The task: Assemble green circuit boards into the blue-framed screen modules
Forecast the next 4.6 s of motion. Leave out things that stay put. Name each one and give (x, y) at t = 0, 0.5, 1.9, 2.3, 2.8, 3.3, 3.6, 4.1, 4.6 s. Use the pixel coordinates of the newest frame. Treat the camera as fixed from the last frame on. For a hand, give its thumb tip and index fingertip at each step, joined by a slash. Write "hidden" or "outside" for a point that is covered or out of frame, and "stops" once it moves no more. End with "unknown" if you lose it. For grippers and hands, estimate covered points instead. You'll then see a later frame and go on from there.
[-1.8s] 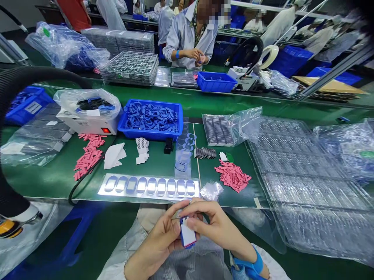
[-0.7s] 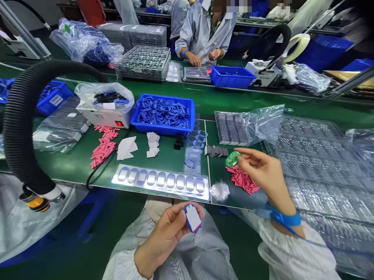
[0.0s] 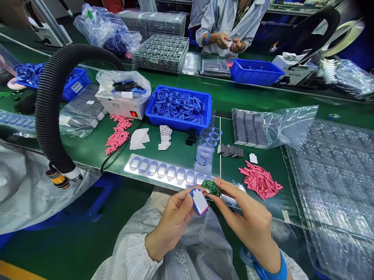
blue-framed screen module: (199, 201) (195, 199) (201, 195) (205, 195) (205, 199) (207, 202) (207, 205) (201, 202) (206, 209)
green circuit board: (212, 187) (204, 201) (206, 201) (206, 202) (206, 206) (208, 210) (209, 214) (202, 209) (207, 215)
left hand: (191, 194)/(202, 188) (194, 203)/(197, 187) (200, 199)/(196, 192) (205, 211)/(203, 191) (204, 216)/(202, 194) (208, 224)/(207, 195) (206, 224)/(208, 198) (203, 212)/(201, 198) (200, 215)/(206, 200)
right hand: (215, 197)/(216, 182) (206, 213)/(209, 195) (205, 207)/(206, 189) (212, 199)/(210, 190) (212, 213)/(209, 193) (215, 218)/(210, 200) (217, 221)/(211, 204) (218, 217)/(210, 205) (212, 212)/(208, 205)

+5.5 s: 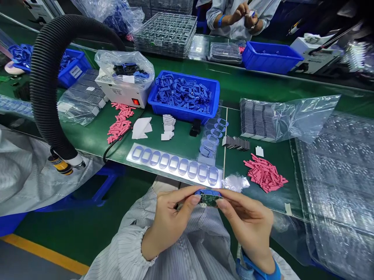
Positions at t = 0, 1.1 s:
left hand: (199, 197)/(208, 188) (207, 207)/(209, 188)

